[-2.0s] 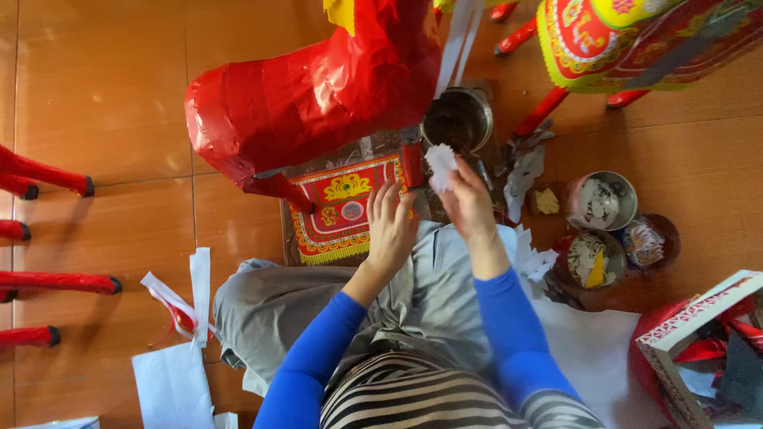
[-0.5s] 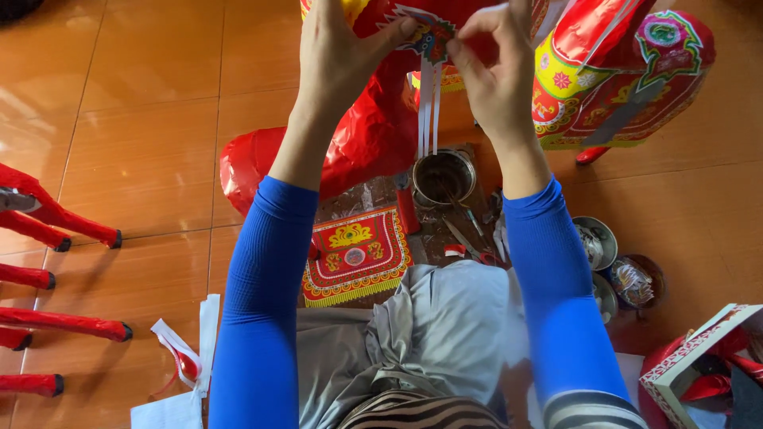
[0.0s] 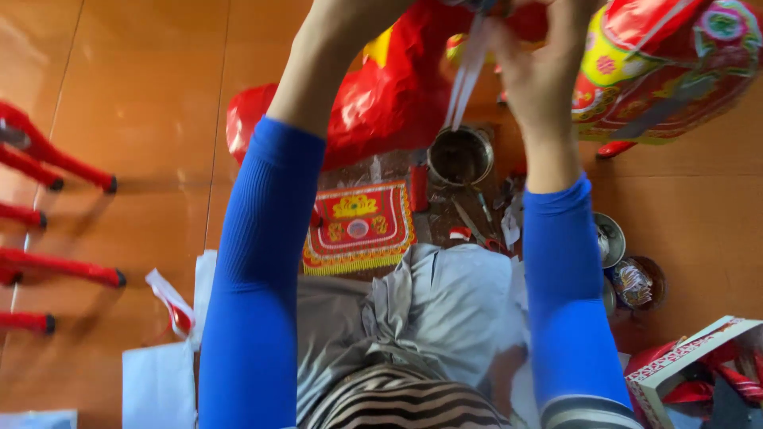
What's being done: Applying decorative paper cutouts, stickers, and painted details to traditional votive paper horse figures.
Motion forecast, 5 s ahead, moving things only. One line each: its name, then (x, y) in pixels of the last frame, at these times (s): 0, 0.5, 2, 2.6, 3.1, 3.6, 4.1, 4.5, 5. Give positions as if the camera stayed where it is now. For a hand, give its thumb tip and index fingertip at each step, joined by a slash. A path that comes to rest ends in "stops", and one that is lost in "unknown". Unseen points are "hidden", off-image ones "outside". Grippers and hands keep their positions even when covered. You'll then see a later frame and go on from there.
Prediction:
small red paper patch: (176, 315) hidden (206, 291) (177, 300) (137, 307) (120, 276) (292, 223) (308, 217) (300, 226)
thin glue brush: (477, 193) (477, 193) (477, 193) (471, 139) (432, 181) (457, 171) (330, 229) (341, 232) (453, 164)
right hand: (484, 27)/(525, 0) (437, 215)/(438, 212) (451, 216)/(449, 210) (475, 165)/(473, 155) (440, 190)/(434, 189) (462, 200)/(458, 192) (381, 248)/(367, 238) (387, 250)/(374, 241) (474, 194)/(469, 180)

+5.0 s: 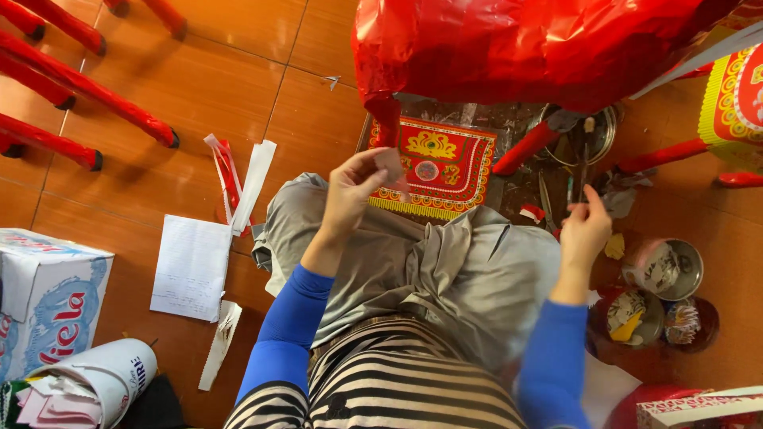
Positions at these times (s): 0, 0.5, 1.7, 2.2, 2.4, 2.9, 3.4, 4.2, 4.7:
red paper horse figure: (525, 45) (525, 45) (577, 110) (603, 101) (609, 106) (610, 110) (609, 106) (491, 77) (498, 62)
small red paper patch: (389, 167) (317, 180) (487, 149) (538, 140) (544, 142) (548, 142) (548, 142) hidden hidden
left hand: (384, 173)/(388, 152) (308, 181)/(305, 161) (483, 164)/(494, 137) (566, 214)/(544, 136) (567, 215)/(552, 140) (511, 172)/(534, 132) (525, 175)/(554, 136) (382, 168)/(376, 154) (390, 144)/(386, 133)
right hand: (584, 203)/(587, 185) (425, 171)/(433, 151) (456, 242)/(457, 214) (481, 242)/(474, 217) (494, 227)/(482, 214) (476, 245)/(474, 221) (473, 235)/(473, 211) (526, 158)/(551, 159) (520, 151)/(542, 136)

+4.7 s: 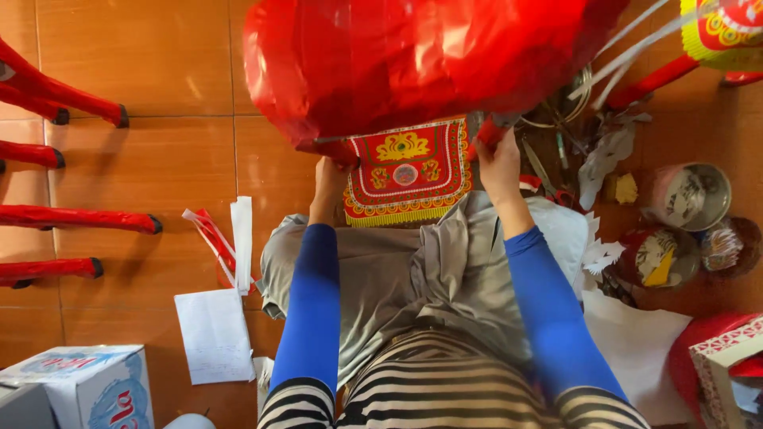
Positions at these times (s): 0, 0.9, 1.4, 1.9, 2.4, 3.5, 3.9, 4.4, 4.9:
red paper horse figure: (423, 60) (431, 64) (354, 33) stops
long gray paper cutout: (603, 161) (603, 161) (603, 161) (603, 161) (603, 161) (603, 161) (623, 142) (610, 167) (614, 169)
left hand: (353, 164)/(346, 155) (350, 175)/(336, 154) (246, 205)/(232, 196) (182, 282)/(180, 287) (208, 259)/(204, 257) (295, 192)/(293, 186) (309, 191)/(307, 185) (302, 199)/(301, 194) (449, 217)/(453, 190)
right hand: (476, 139)/(494, 117) (475, 140)/(494, 115) (483, 147)/(510, 119) (451, 177)/(453, 183) (427, 199)/(424, 194) (554, 196)/(553, 198) (583, 165)/(596, 175) (599, 174)/(611, 172) (589, 194)/(599, 193)

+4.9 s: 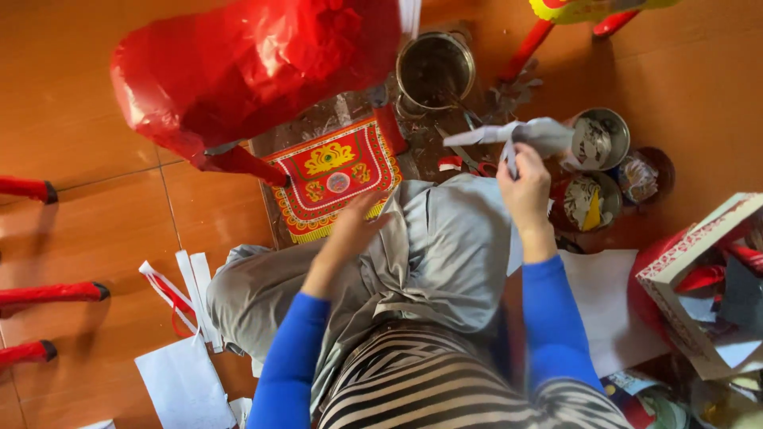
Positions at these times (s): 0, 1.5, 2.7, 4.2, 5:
long gray paper cutout: (513, 135) (400, 187) (344, 194) (356, 196) (347, 184)
left hand: (388, 217)/(384, 192) (396, 231)/(394, 224) (333, 190)/(316, 161) (352, 183)/(341, 174) (329, 167)/(331, 158)
right hand: (502, 163)/(509, 159) (401, 205)/(398, 193) (355, 196)/(354, 192) (360, 199)/(363, 184) (351, 243)/(346, 221)

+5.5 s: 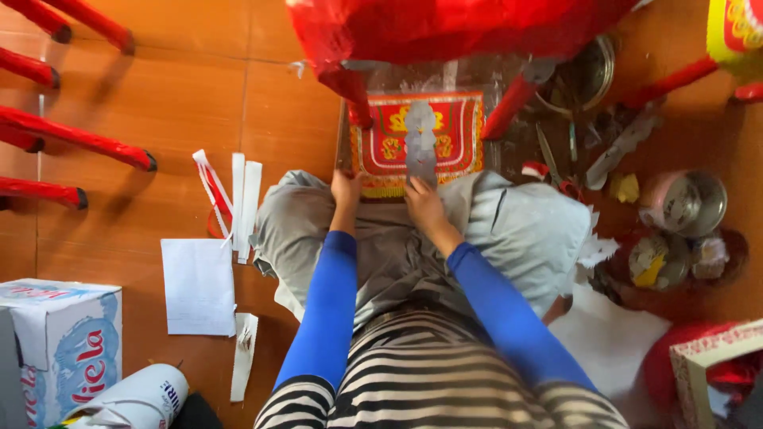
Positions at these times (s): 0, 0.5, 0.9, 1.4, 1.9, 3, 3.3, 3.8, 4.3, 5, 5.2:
long gray paper cutout: (420, 143) (427, 147) (425, 147) (418, 146) (394, 219) (425, 103) (427, 87) (430, 86) (418, 80) stops
red and yellow paper saddle panel: (417, 143) (417, 158) (411, 158) (402, 163) (385, 227) (418, 103) (425, 85) (426, 81) (421, 76) (415, 79) (424, 78)
left hand: (364, 171)/(347, 168) (368, 165)/(372, 169) (362, 161)/(364, 162) (349, 158)/(350, 157) (349, 178)/(345, 162) (300, 32)/(302, 38) (307, 41)/(306, 43) (311, 38)/(292, 28) outside outside outside
right hand: (405, 198)/(404, 182) (403, 187)/(404, 184) (401, 187)/(404, 185) (402, 177)/(402, 171) (369, 277)/(355, 269) (529, 82)/(526, 73) (548, 67)/(546, 64) (548, 58)/(551, 62) (545, 50)/(565, 49) (529, 45)/outside (537, 43)/outside

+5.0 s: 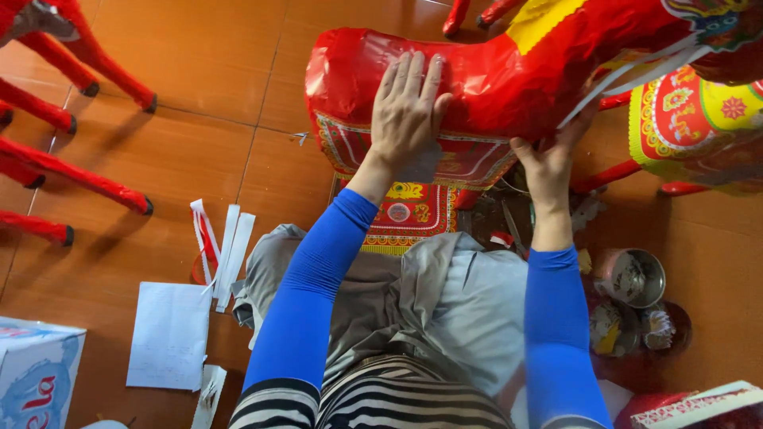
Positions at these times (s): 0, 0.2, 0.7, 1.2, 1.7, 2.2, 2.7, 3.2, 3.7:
white serrated paper cutout: (550, 351) (550, 351) (550, 351) (550, 351) (550, 351) (550, 351) (550, 351) (569, 342) (571, 345)
left hand: (447, 93)/(435, 53) (462, 100)/(449, 46) (310, 100)/(294, 68) (334, 150)/(308, 116) (264, 152)/(240, 130) (145, 341)/(136, 337) (282, 318)/(283, 315) (362, 317)/(364, 327) (354, 289)/(357, 288)
right hand: (511, 140)/(596, 95) (516, 139)/(598, 97) (490, 180)/(488, 179) (399, 131)/(396, 88) (406, 168)/(403, 148) (416, 239)/(418, 240) (503, 285)/(502, 287) (514, 351)/(527, 348) (530, 341)/(535, 347)

